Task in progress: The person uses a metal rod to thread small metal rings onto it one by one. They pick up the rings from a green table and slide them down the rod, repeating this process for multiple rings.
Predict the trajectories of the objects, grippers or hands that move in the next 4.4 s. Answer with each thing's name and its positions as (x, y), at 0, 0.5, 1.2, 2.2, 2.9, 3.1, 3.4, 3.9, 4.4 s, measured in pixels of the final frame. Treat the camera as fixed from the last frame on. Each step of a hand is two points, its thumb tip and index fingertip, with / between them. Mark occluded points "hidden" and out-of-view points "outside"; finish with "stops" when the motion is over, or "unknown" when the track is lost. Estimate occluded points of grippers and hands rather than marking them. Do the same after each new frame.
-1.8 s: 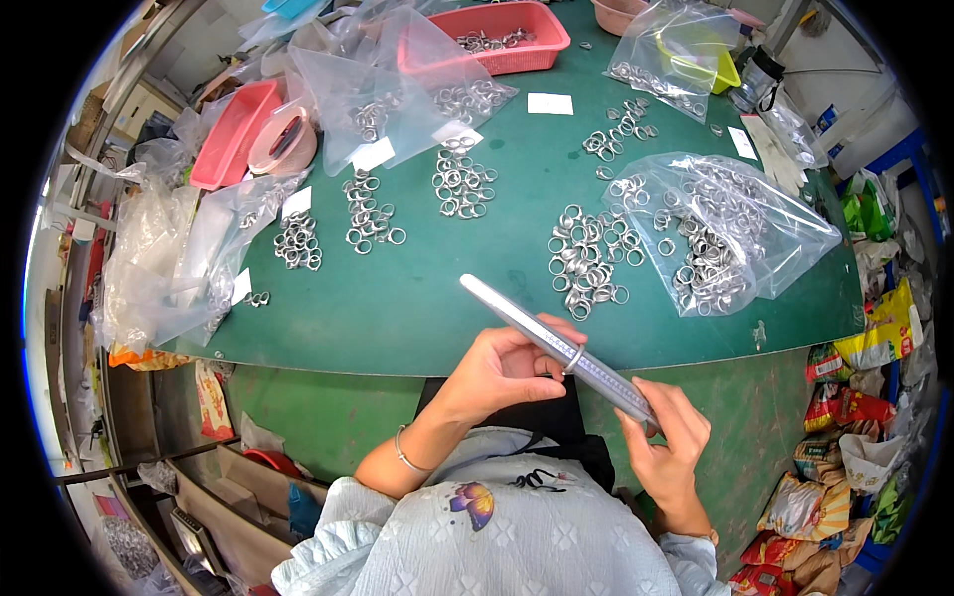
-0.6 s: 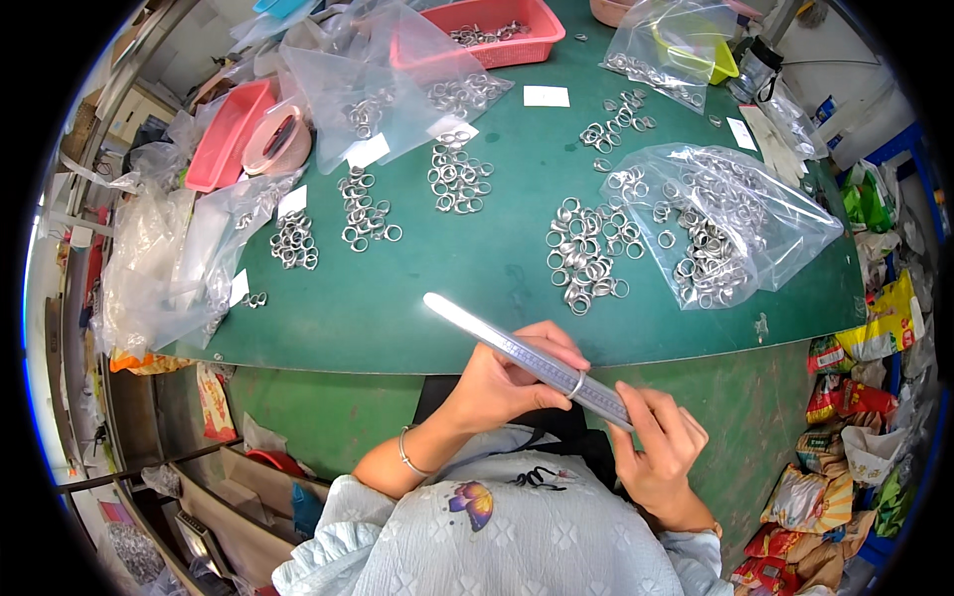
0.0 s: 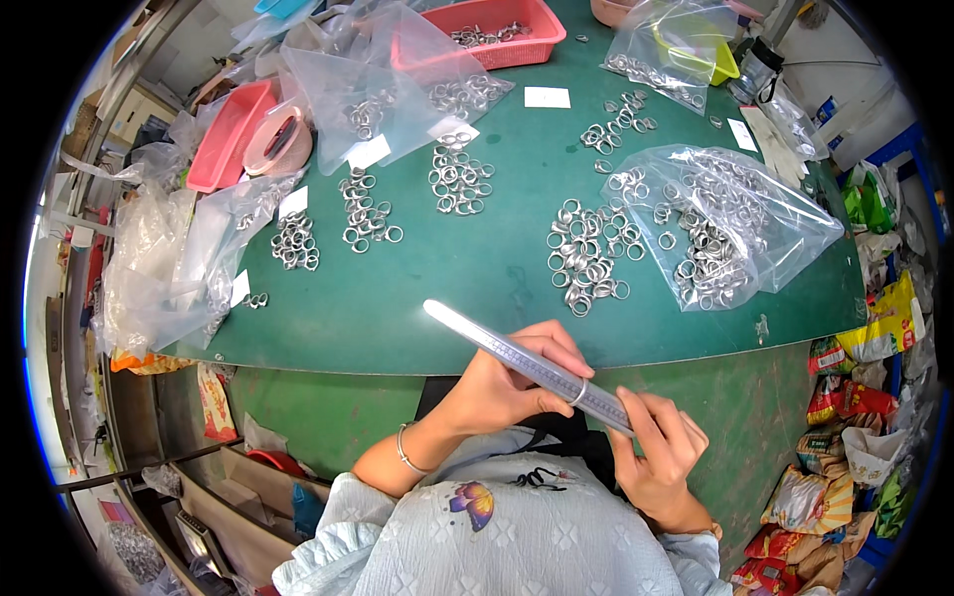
tapered metal ring-sizing rod: (529, 365) (531, 367) (539, 342) (668, 309) (670, 300) (668, 301) (648, 307) (600, 335) (580, 357)
silver ring: (578, 393) (580, 394) (574, 360) (590, 144) hidden hidden hidden hidden hidden
silver ring: hidden hidden hidden hidden (613, 146) (619, 155) (623, 244) (637, 363) (638, 395)
left hand: (575, 415)/(585, 375) (578, 418)/(586, 374) (574, 379)/(582, 348) (592, 170)/(586, 136) (609, 157)/(610, 143) (606, 166)/(607, 156) (601, 258)/(609, 227) (623, 379)/(638, 340) (622, 422)/(642, 375)
right hand: (619, 421)/(623, 389) (620, 422)/(624, 390) (608, 392)/(617, 368) (677, 372)/(690, 354) (673, 365)/(687, 348) (672, 369)/(685, 350) (663, 376)/(676, 353) (648, 406)/(668, 378) (648, 430)/(667, 398)

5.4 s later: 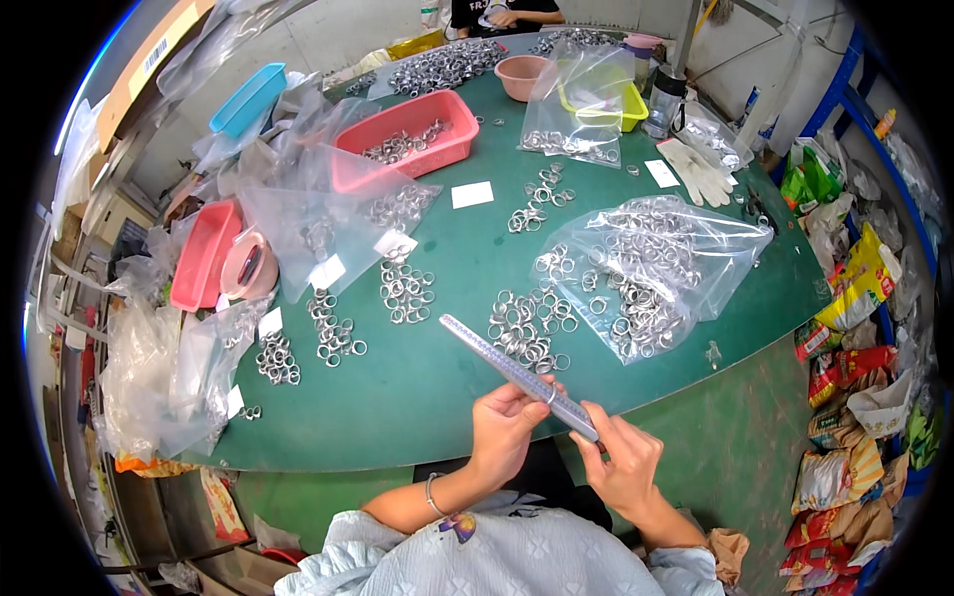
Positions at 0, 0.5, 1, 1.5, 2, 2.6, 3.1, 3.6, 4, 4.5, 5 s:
tapered metal ring-sizing rod: (520, 377) (507, 387) (508, 403) (508, 405) (571, 388) (607, 374) (621, 378) (620, 376) (593, 393) (558, 416) (553, 430)
silver ring: (552, 398) (541, 402) (539, 414) (426, 365) (494, 274) (523, 240) stops
silver ring: hidden hidden hidden hidden hidden hidden (529, 302) (530, 286) (531, 348) (553, 428) (556, 446)
left hand: (547, 407)/(550, 379) (545, 416)/(546, 391) (543, 433)/(549, 403) (430, 381)/(465, 365) (512, 279)/(506, 261) (513, 303)/(512, 285) (529, 308)/(523, 295) (537, 292)/(530, 275) (537, 366)/(547, 336) (550, 440)/(558, 403) (552, 452)/(563, 421)
right hand: (578, 432)/(586, 404) (567, 428)/(577, 410) (564, 439)/(571, 417) (566, 439)/(577, 421) (607, 429)/(617, 419) (629, 421)/(638, 411) (638, 425)/(644, 416) (636, 427)/(641, 417) (621, 440)/(631, 425) (612, 463)/(630, 439) (609, 473)/(630, 448)

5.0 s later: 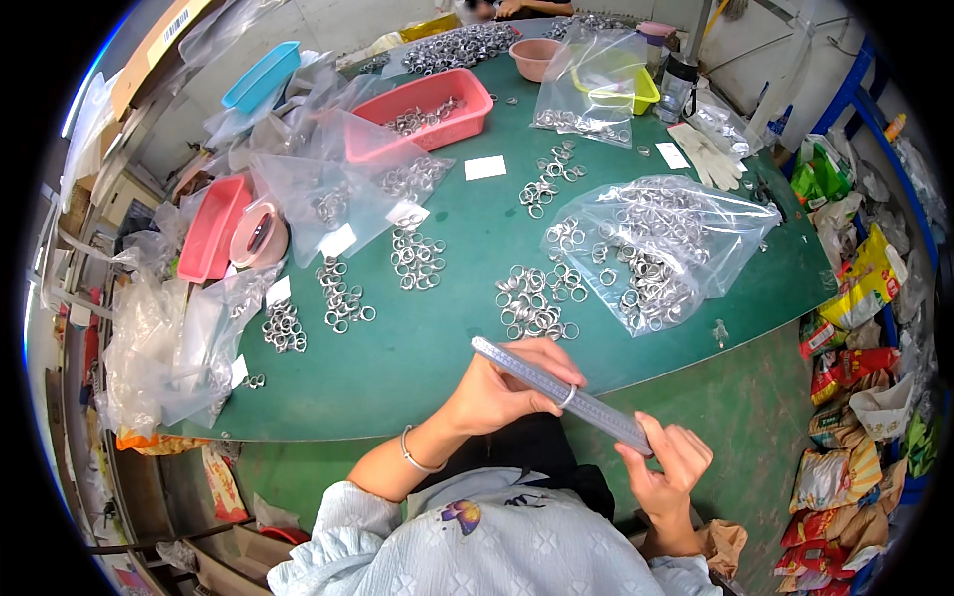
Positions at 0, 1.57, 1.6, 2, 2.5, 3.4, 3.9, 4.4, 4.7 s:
tapered metal ring-sizing rod: (562, 393) (583, 388) (575, 386) (545, 390) (601, 360) (568, 384) (550, 399) (537, 408) (538, 417)
silver ring: (569, 396) (414, 360) (401, 365) (295, 403) (252, 393) stops
silver ring: hidden hidden hidden hidden hidden (492, 339) (536, 396) (529, 409) (535, 424)
left hand: (562, 412)/(574, 379) (432, 363)/(427, 341) (418, 369)/(412, 349) (305, 405)/(291, 397) (432, 351)/(422, 328) (493, 353)/(498, 327) (535, 419)/(545, 383) (530, 432)/(544, 397) (532, 450)/(550, 412)
right hand: (618, 441)/(640, 414) (608, 427)/(621, 405) (605, 426)/(617, 403) (585, 425)/(594, 402) (628, 405)/(635, 393) (606, 424)/(617, 401) (595, 437)/(611, 411) (592, 446)/(608, 419) (587, 447)/(605, 421)

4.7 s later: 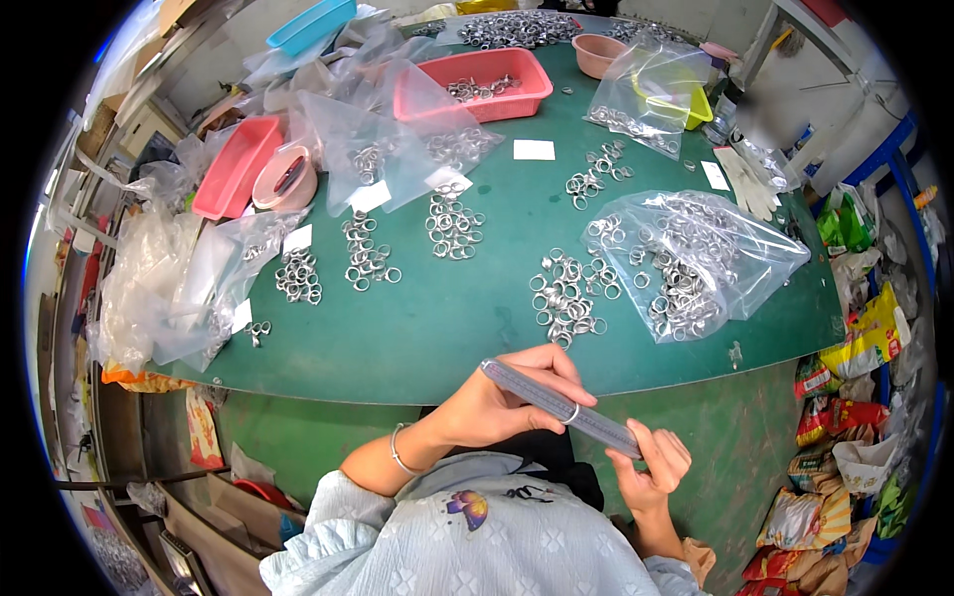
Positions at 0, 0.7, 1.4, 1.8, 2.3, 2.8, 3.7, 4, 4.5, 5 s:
tapered metal ring-sizing rod: (562, 407) (567, 408) (613, 371) (646, 361) (631, 362) (593, 383) (555, 412) stops
silver ring: (572, 413) (572, 412) (455, 249) hidden hidden hidden hidden hidden hidden hidden
silver ring: hidden hidden hidden hidden (549, 258) (561, 351) (568, 420) (568, 429) stops
left hand: (566, 439)/(590, 403) (569, 434)/(584, 401) (462, 258)/(452, 242) (523, 296)/(525, 269) (551, 268)/(548, 244) (560, 371)/(571, 337) (566, 445)/(578, 408) (566, 454)/(578, 418) (572, 456)/(588, 416) (573, 455)/(590, 422)
right hand: (605, 444)/(628, 420) (601, 441)/(625, 418) (631, 418)/(641, 403) (649, 413)/(656, 402) (640, 414)/(647, 403) (620, 431)/(636, 408) (602, 451)/(624, 426) stops

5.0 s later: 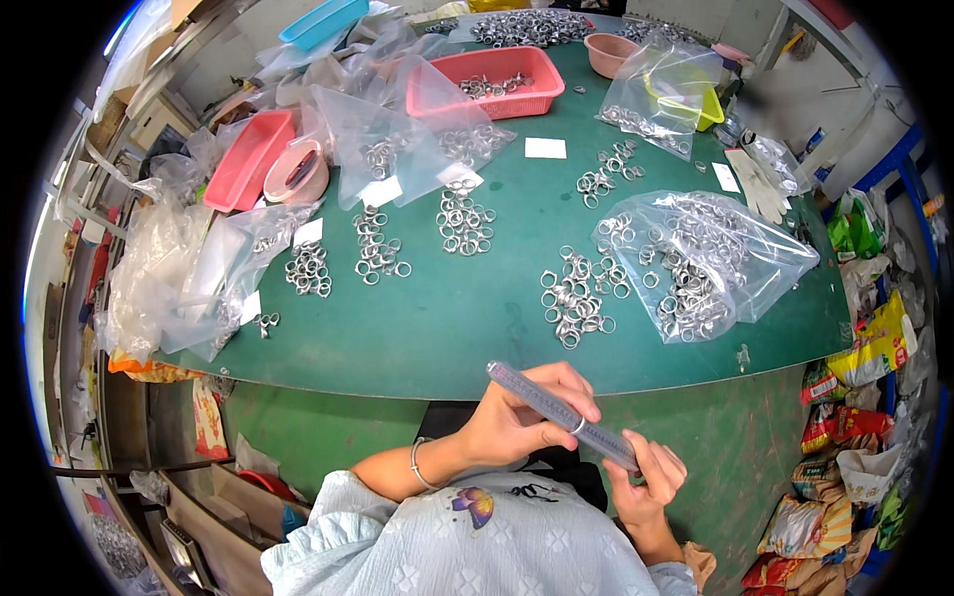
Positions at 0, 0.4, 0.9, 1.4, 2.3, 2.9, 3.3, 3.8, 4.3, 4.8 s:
tapered metal ring-sizing rod: (565, 416) (570, 399) (506, 358) (530, 374) (650, 352) (598, 363) (598, 374) (582, 384) (563, 398) (549, 402)
silver ring: (578, 426) (575, 409) (493, 355) (299, 328) hidden hidden hidden hidden hidden hidden
silver ring: hidden hidden hidden hidden (567, 244) (528, 300) (528, 305) (561, 368) (581, 411) (572, 414)
left hand: (578, 452)/(596, 419) (570, 424)/(582, 395) (469, 351)/(473, 332) (308, 325)/(297, 323) (562, 253)/(563, 252) (522, 296)/(532, 278) (528, 320)/(528, 277) (555, 381)/(572, 352) (566, 421)/(583, 395) (563, 436)/(575, 397)
right hand: (604, 455)/(625, 430) (605, 446)/(628, 422) (550, 406)/(556, 387) (563, 410)/(570, 394) (652, 403)/(659, 391) (619, 418)/(626, 402) (623, 425)/(632, 406) (615, 435)/(635, 412) (611, 448)/(633, 421) (604, 450)/(627, 425)

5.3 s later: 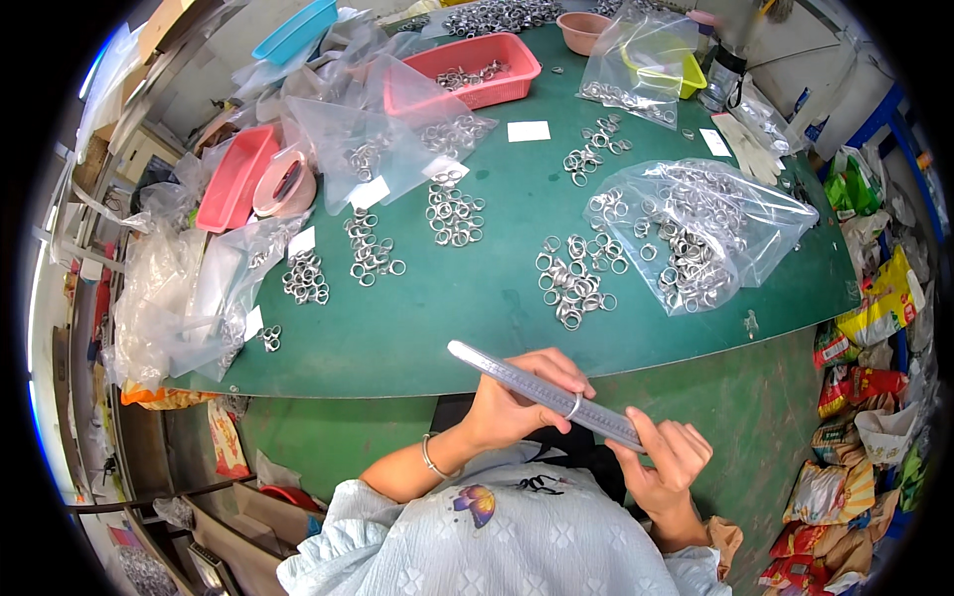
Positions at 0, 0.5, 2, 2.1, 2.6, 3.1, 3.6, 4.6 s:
tapered metal ring-sizing rod: (547, 395) (549, 398) (572, 330) (574, 331) (643, 325) (669, 328) (652, 333) (545, 380)
silver ring: (575, 407) (575, 409) (334, 307) stops
silver ring: hidden hidden hidden hidden hidden hidden (524, 258) (577, 396)
left hand: (574, 432)/(578, 390) (571, 433)/(577, 392) (345, 307)/(339, 298) (342, 307)/(332, 298) (361, 313)/(345, 297) (529, 285)/(532, 259) (524, 256)/(528, 250) (575, 419)/(592, 378)
right hand: (612, 436)/(631, 409) (612, 435)/(630, 410) (607, 370)/(614, 351) (608, 372)/(615, 353) (659, 372)/(669, 358) (675, 379)/(682, 368) (657, 385)/(665, 372) (604, 421)/(623, 392)

